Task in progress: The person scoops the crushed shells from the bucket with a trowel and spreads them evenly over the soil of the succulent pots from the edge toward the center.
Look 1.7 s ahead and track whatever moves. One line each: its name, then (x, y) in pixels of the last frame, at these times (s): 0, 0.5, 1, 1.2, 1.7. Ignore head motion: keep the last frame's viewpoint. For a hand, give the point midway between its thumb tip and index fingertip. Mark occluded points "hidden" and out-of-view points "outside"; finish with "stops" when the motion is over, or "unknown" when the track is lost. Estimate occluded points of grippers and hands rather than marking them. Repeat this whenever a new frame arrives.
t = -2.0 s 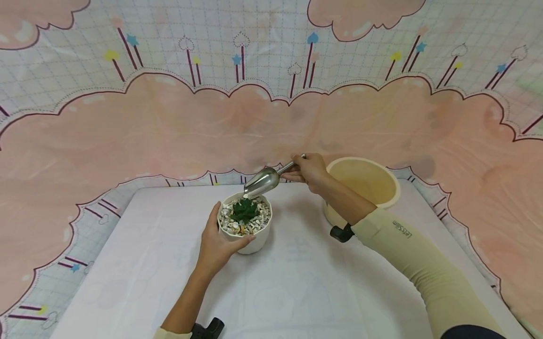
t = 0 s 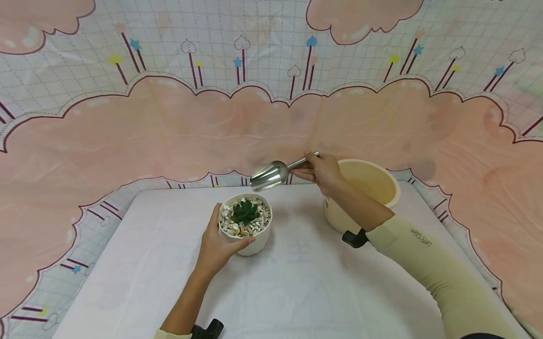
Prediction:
metal scoop trowel: (274, 174) (320, 153) (366, 155) (364, 168) (353, 191)
right hand: (298, 154) (350, 134) (390, 128) (379, 138) (350, 164)

